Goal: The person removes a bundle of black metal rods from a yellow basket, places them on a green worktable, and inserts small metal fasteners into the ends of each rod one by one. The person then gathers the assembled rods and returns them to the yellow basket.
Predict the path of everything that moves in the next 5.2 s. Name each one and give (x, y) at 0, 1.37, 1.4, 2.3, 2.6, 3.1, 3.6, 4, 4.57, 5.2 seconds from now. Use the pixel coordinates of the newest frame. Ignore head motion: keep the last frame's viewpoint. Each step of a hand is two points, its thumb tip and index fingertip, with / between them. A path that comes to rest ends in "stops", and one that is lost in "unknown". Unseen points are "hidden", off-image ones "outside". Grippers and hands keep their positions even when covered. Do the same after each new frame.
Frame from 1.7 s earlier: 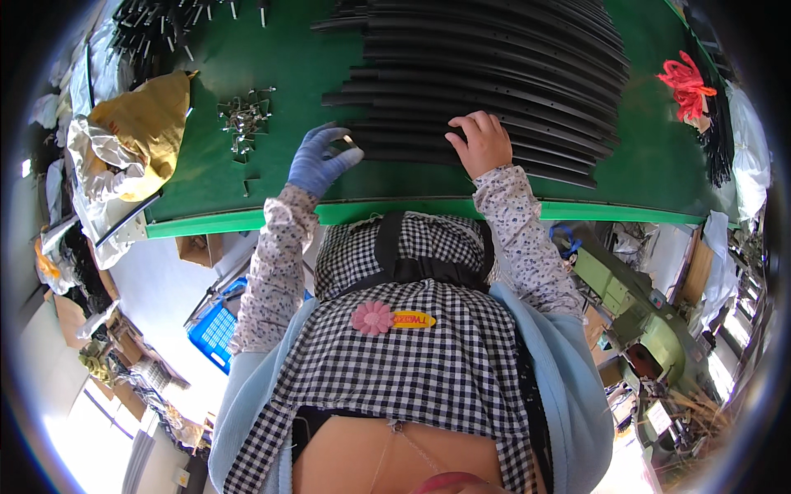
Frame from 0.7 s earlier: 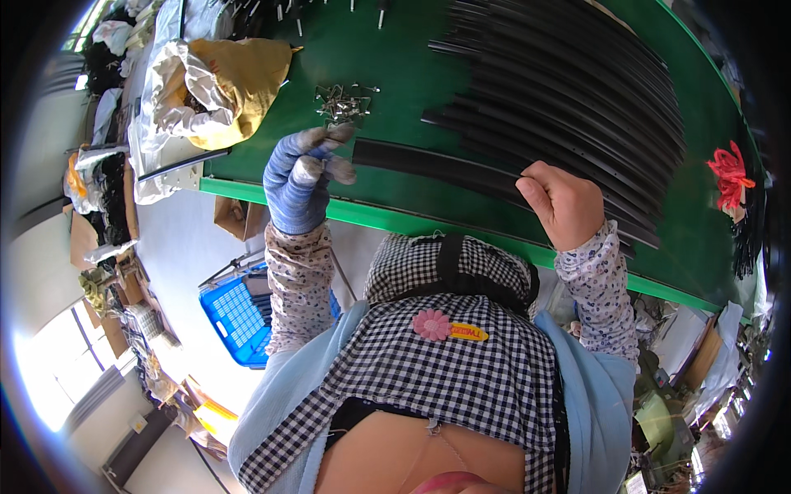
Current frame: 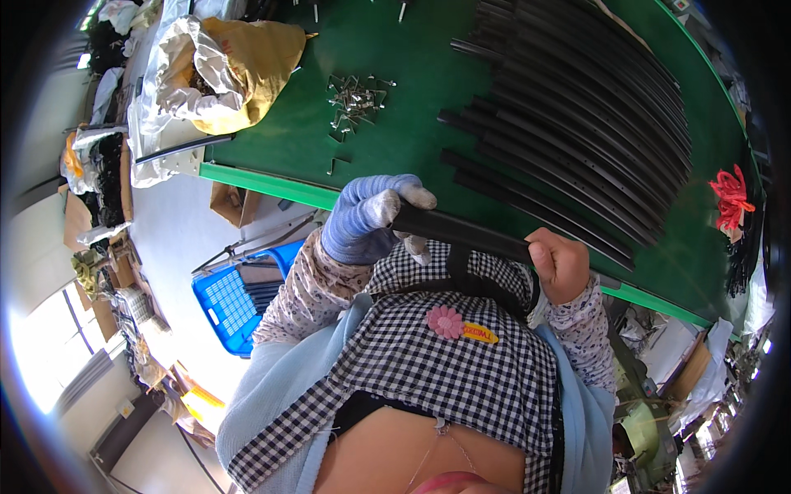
black metal rod: (507, 247) (528, 234) stops
black metal rod: (544, 216) (544, 216) (544, 216) (544, 216) (542, 215) (542, 215) (536, 235) (533, 230) (519, 214) (523, 217)
small metal spring clip: (336, 163) (340, 165) (338, 162) (460, 196) (441, 190) (435, 167) hidden hidden hidden hidden
small metal spring clip: hidden hidden hidden hidden hidden hidden hidden (356, 129) (343, 144) (447, 192)
left hand: (376, 198)/(425, 199) (363, 194)/(357, 176) (344, 173)/(336, 157) (460, 225)/(458, 180) (440, 192)/(438, 177) (419, 169)/(427, 152) (430, 220)/(471, 205) (422, 201)/(470, 195) (356, 149)/(355, 135) (430, 212)/(433, 194)
right hand: (528, 241)/(528, 247) (519, 229)/(526, 228) (518, 226)/(526, 223) (470, 197)/(453, 229) (494, 212)/(501, 199) (485, 210)/(511, 192) (479, 246)/(504, 217) (474, 242)/(499, 212) (461, 209)/(476, 185) (446, 206)/(436, 205)

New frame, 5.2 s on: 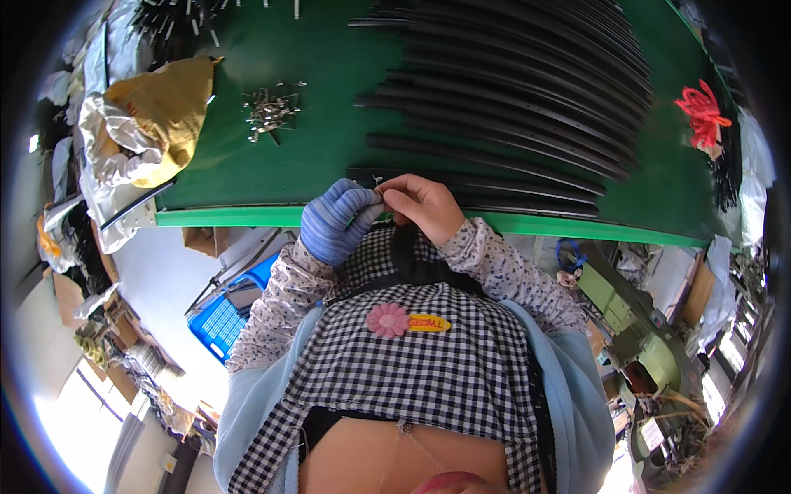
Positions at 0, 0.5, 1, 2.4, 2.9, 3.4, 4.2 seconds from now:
black metal rod: (489, 156) (489, 156) (472, 155) (458, 178) (471, 157) (478, 168) (478, 168)
small metal spring clip: (377, 184) (370, 188) (300, 150) hidden hidden hidden hidden
small metal spring clip: hidden hidden hidden hidden (266, 139) (295, 170) (380, 191)
left hand: (371, 205)/(368, 186) (358, 195)/(370, 176) (268, 150)/(297, 141) (321, 188)/(372, 155) (287, 147)/(269, 140) (289, 170)/(291, 172) (364, 176)/(373, 180)
right hand: (384, 195)/(377, 196) (419, 179)/(422, 168) (438, 164)/(443, 141) (443, 199)/(442, 162) (432, 165)/(430, 143) (476, 166)/(475, 154) (386, 197)/(388, 193)

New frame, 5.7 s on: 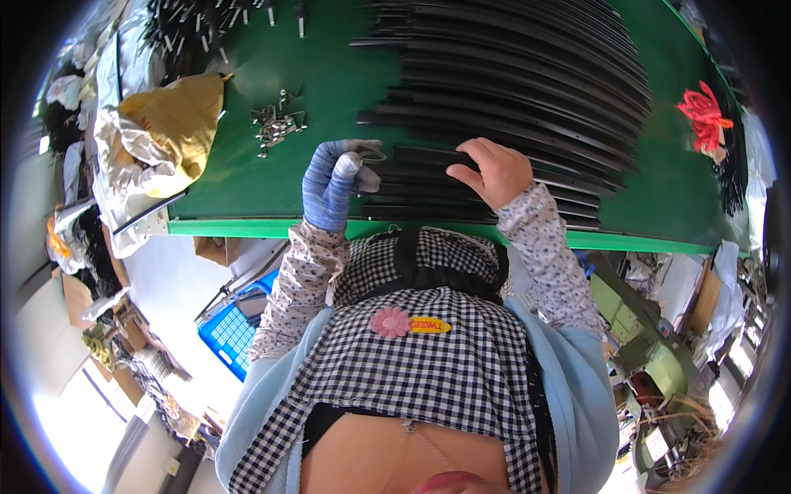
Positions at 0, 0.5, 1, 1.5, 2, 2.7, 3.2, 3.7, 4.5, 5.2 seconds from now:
black metal rod: (492, 165) (488, 196) (474, 190) (471, 180) (481, 167) (481, 167) (481, 167) hidden hidden hidden
black metal rod: hidden hidden hidden hidden (514, 149) (514, 149) (518, 149) (483, 159) (473, 175) (472, 178)
small metal spring clip: hidden hidden hidden hidden (282, 130) (385, 178) (385, 173) (351, 151) hidden hidden
left hand: (349, 154)/(360, 149) (332, 218)/(380, 180) (334, 198)/(383, 171) (315, 163)/(327, 146) (304, 143)/(294, 128) (383, 200)/(383, 181) (365, 179)/(371, 162) (334, 168)/(335, 143) (336, 186)/(378, 161) (369, 223)/(365, 202)
right hand: (445, 172)/(465, 152) (421, 219)/(440, 186) (409, 212)/(430, 179) (400, 191)/(418, 163) (418, 161)/(414, 151) (389, 175)/(382, 202) (461, 150)/(469, 137) (437, 153)/(450, 149) (431, 170)/(444, 169) (430, 171)/(442, 176)

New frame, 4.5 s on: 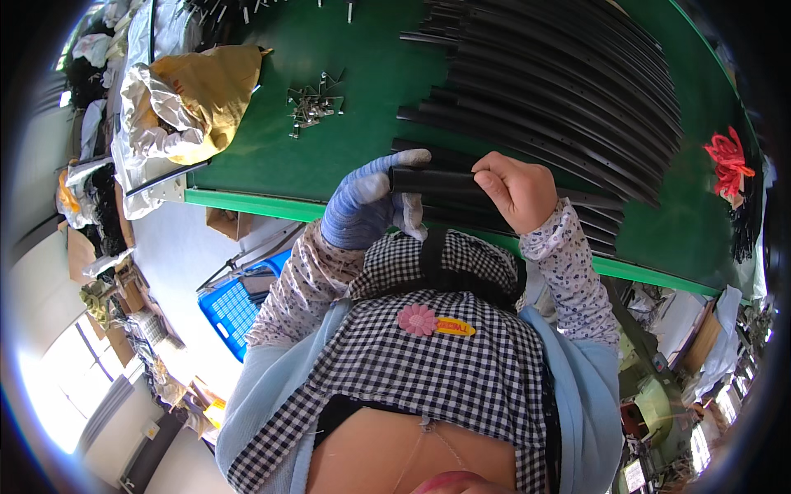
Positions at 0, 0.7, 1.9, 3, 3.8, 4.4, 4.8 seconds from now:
black metal rod: (509, 188) (506, 190) (511, 163) hidden hidden hidden hidden
black metal rod: hidden hidden hidden (542, 148) (517, 180) (511, 220) (511, 217)
small metal spring clip: hidden hidden (323, 138) (396, 115) (395, 158) hidden hidden
left hand: (377, 178)/(420, 160) (401, 220)/(400, 199) (317, 148)/(318, 142) (388, 108)/(392, 111) (391, 171)/(405, 142) (382, 199)/(434, 191) (396, 225)/(391, 177)
right hand: (470, 177)/(481, 177) (468, 177)/(476, 183) (441, 171)/(435, 159) (454, 163)/(461, 144) (456, 173)/(479, 178) (449, 212)/(473, 219) (456, 203)/(477, 219)

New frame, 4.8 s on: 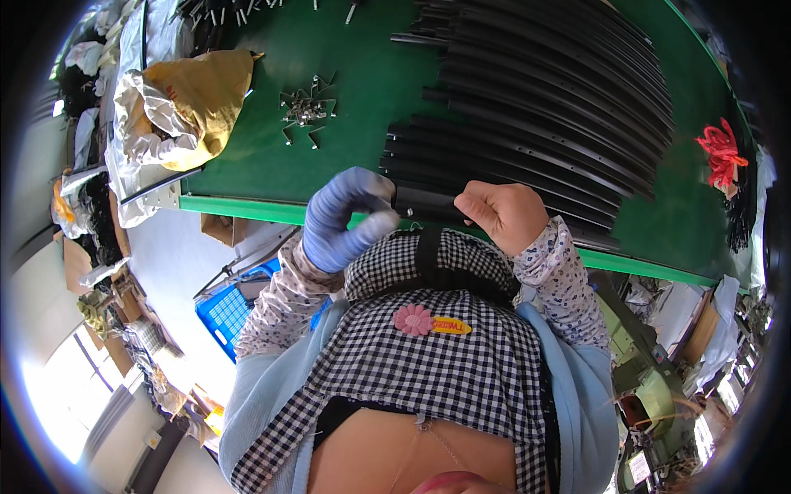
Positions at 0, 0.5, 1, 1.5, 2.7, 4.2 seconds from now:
black metal rod: (507, 215) (495, 213) (490, 215) (500, 210) hidden hidden
black metal rod: hidden hidden hidden hidden (507, 160) (497, 220)
small metal spring clip: hidden hidden (316, 135) (313, 141) (350, 132) hidden
left hand: (393, 226)/(386, 178) (386, 221)/(383, 212) (362, 212)/(364, 193) (322, 154)/(319, 118) (333, 153)/(340, 120) (394, 267)/(398, 242)
right hand: (452, 202)/(472, 217) (441, 212)/(446, 195) (420, 215)/(425, 193) (433, 197)/(432, 186) (457, 143)/(484, 154) (470, 207)/(484, 215)

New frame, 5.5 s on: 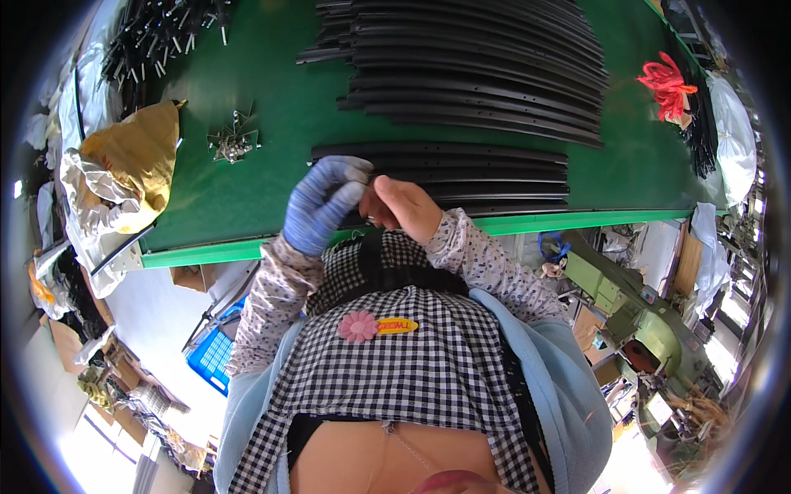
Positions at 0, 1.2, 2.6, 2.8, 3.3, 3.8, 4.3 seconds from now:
black metal rod: (488, 125) (470, 145) (447, 186) (446, 185) (432, 171) (451, 181) (451, 181)
small metal spring clip: (370, 198) (348, 151) hidden hidden hidden hidden hidden
small metal spring clip: hidden hidden hidden hidden (254, 154) (322, 159) (363, 182)
left hand: (357, 188)/(361, 178) (325, 149)/(336, 141) (320, 207)/(360, 164) (355, 233)/(335, 193) (270, 158)/(258, 151) (322, 173)/(316, 166) (348, 199)/(351, 169)
right hand: (377, 182)/(365, 214) (414, 150)/(442, 142) (396, 197)/(428, 186) (396, 196)/(427, 190) (388, 185)/(383, 163) (362, 180)/(369, 166) (377, 177)/(377, 216)

